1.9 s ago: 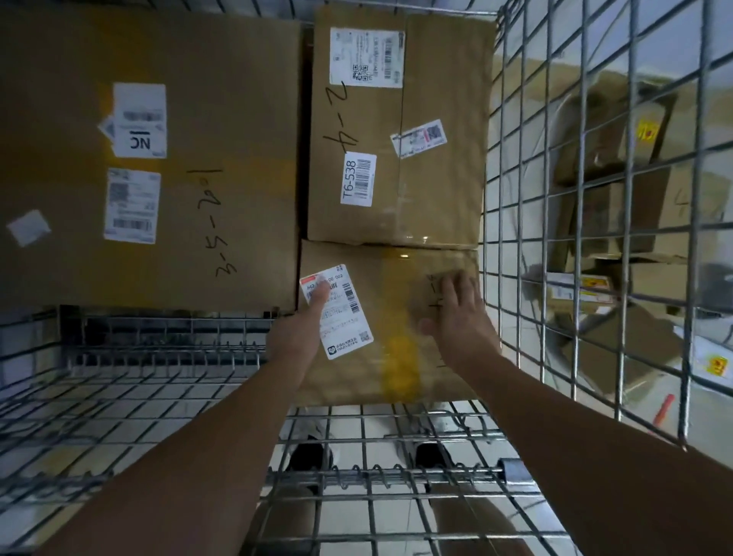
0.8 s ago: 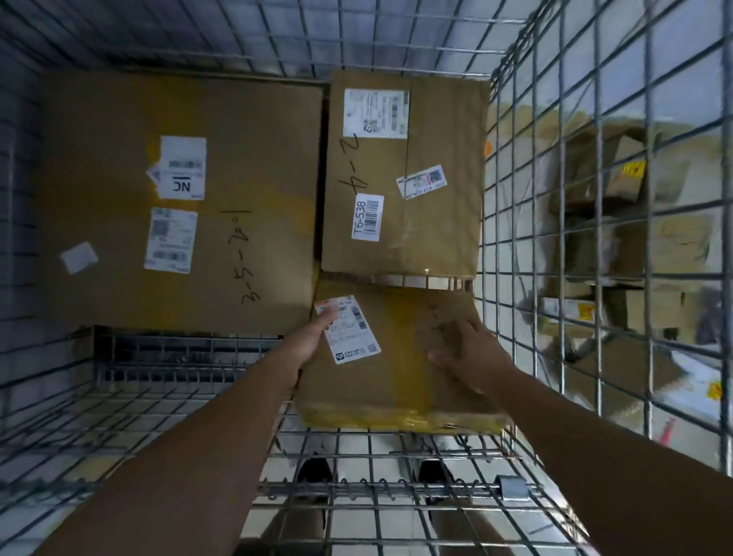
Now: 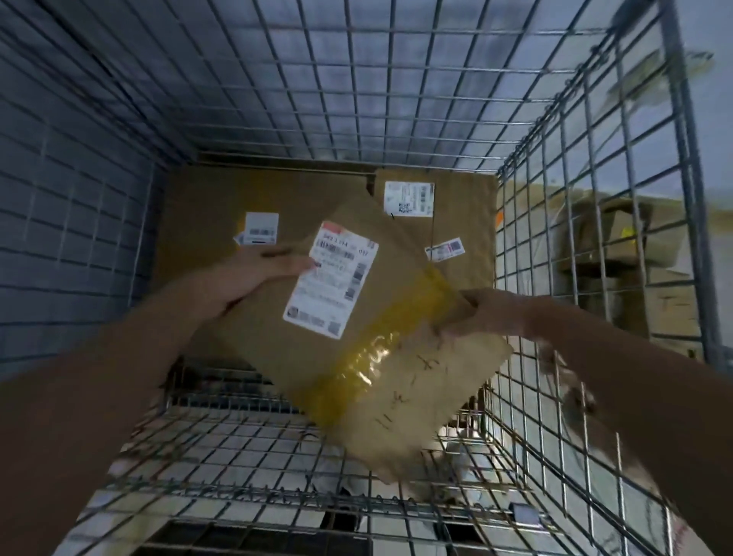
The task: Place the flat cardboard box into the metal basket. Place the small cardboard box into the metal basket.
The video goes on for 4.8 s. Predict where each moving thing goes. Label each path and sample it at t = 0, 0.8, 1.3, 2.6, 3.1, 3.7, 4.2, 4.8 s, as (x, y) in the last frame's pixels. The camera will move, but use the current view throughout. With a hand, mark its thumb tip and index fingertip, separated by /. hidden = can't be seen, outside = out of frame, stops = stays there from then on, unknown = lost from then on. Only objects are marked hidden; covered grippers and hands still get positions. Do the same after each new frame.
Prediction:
flat cardboard box with yellow tape, marked 3-4-3011: (361, 332) (439, 233) stops
left hand: (316, 272)/(315, 261) (391, 258)/(377, 266) (432, 240)/(408, 190) unknown
right hand: (433, 339)/(440, 311) (446, 300)/(480, 258) (481, 248)/(496, 181) unknown

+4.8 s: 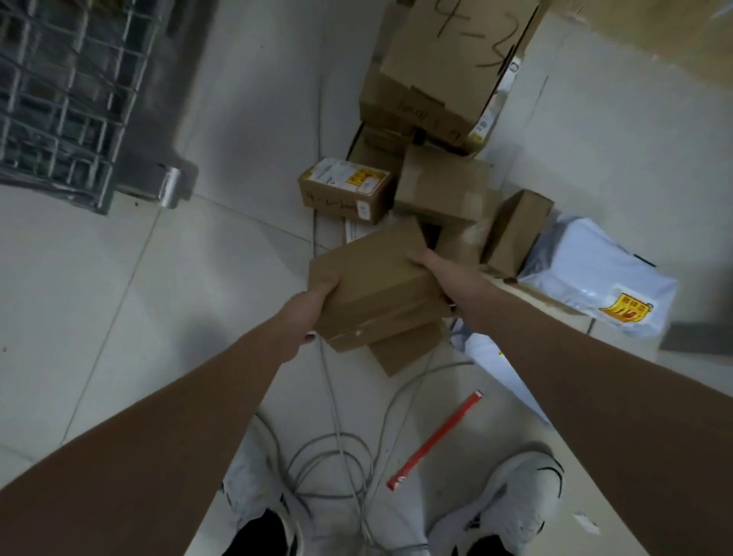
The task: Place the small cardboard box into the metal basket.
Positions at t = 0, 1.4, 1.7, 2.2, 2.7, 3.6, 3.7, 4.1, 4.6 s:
plain flat cardboard box: (376, 284) hidden hidden hidden hidden outside outside outside outside

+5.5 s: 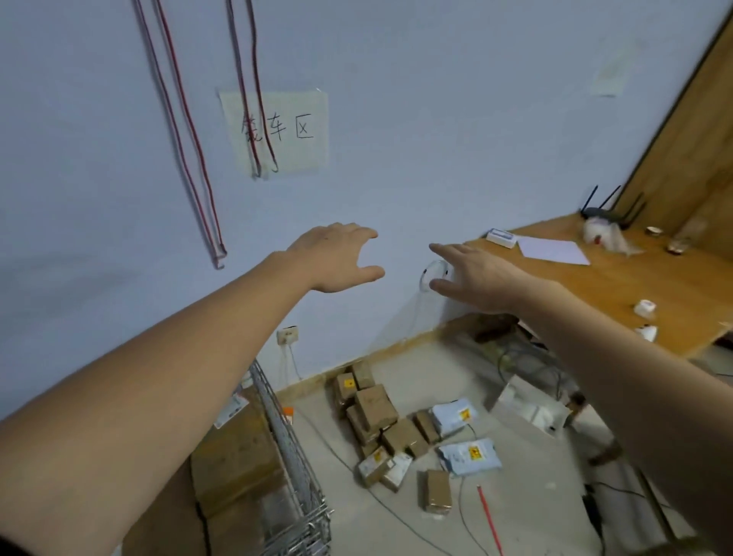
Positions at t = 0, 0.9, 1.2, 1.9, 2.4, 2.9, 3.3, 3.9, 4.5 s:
small cardboard box marked 4-2: (376, 408) (376, 408) (376, 408) (376, 408) (372, 407) (364, 322) (331, 251) (255, 312) (161, 392)
left hand: (381, 268)/(373, 227) (443, 246)/(431, 231) (433, 253)/(417, 241) (381, 392)/(370, 397) (372, 398)/(368, 403) (359, 307)/(342, 315) (328, 234)/(304, 249) (252, 287)/(195, 327) (130, 373)/(76, 408)
right hand: (431, 278)/(433, 240) (471, 250)/(466, 233) (457, 257)/(447, 243) (412, 377)/(405, 371) (379, 396)/(381, 399) (372, 304)/(370, 303) (347, 227)/(336, 227) (266, 279)/(239, 282) (158, 364)/(156, 358)

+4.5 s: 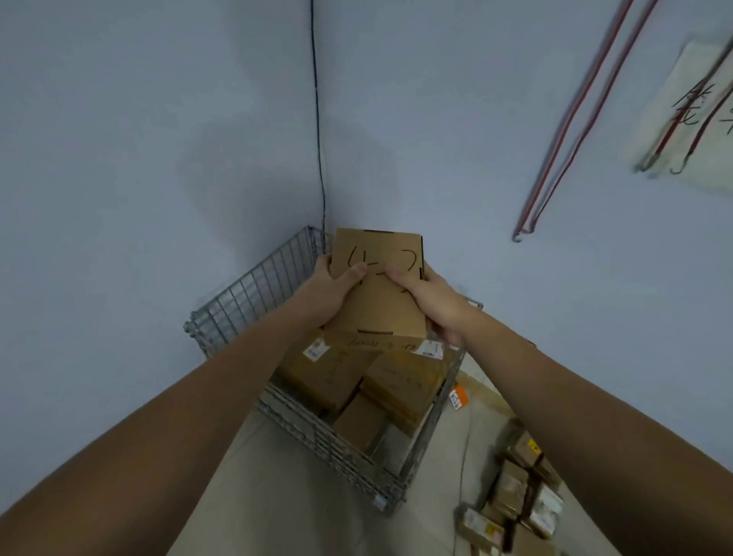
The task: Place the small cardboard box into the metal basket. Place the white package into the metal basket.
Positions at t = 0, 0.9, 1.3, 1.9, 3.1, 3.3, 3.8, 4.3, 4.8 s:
small cardboard box marked 4-2: (377, 287) (404, 339) (381, 413) (390, 442) stops
left hand: (368, 257)/(339, 254) (402, 325)/(387, 326) (381, 402)/(376, 404) (382, 430)/(378, 430) (393, 315)/(400, 303) (405, 261)/(424, 241) (571, 257)/(626, 201) outside outside
right hand: (385, 266)/(393, 262) (400, 338)/(426, 353) (379, 421)/(408, 425) (388, 448)/(412, 453) (413, 326)/(431, 319) (428, 273)/(453, 259) (648, 327)/outside outside outside

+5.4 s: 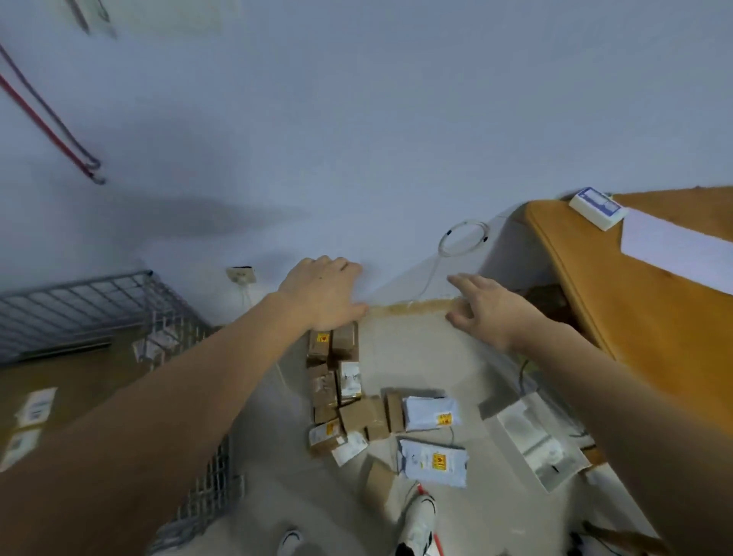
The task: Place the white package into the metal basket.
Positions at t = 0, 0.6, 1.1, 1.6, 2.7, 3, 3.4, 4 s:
white package with yellow sticker: (431, 413) (431, 413) (430, 413) (435, 386) outside outside outside outside
left hand: (370, 302)/(361, 264) (395, 399)/(387, 393) (416, 412)/(411, 417) (416, 376)/(410, 376) outside unknown
right hand: (447, 313)/(452, 275) (448, 423)/(450, 404) (446, 407)/(458, 407) (451, 381)/(461, 384) outside outside outside outside

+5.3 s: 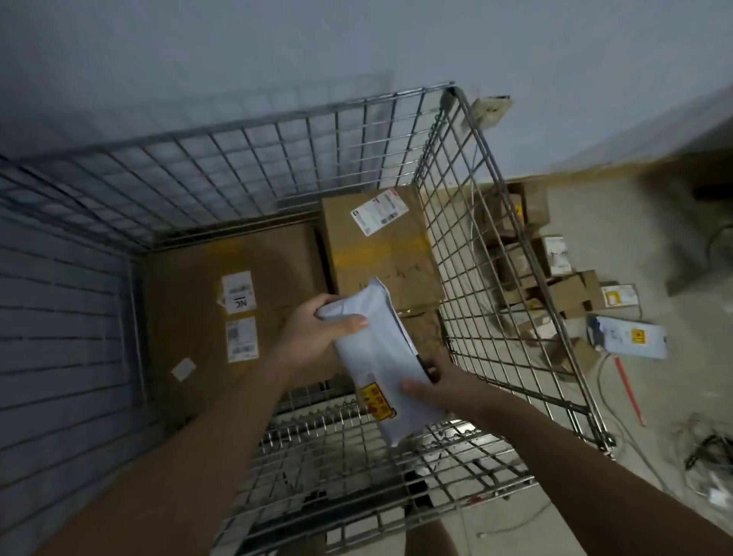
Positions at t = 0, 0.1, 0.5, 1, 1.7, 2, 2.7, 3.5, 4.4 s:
white package with yellow sticker: (381, 361) (395, 364) (433, 360) (441, 346) (449, 354) (449, 354) (449, 354) hidden hidden
left hand: (365, 320)/(351, 306) (381, 323)/(359, 311) (427, 371)/(425, 366) (437, 352)/(427, 347) (449, 290)/(435, 253) (691, 177)/(672, 43) unknown
right hand: (396, 396)/(405, 372) (402, 389)/(405, 374) (432, 366)/(442, 385) (447, 369)/(465, 358) (471, 308)/(473, 271) outside unknown

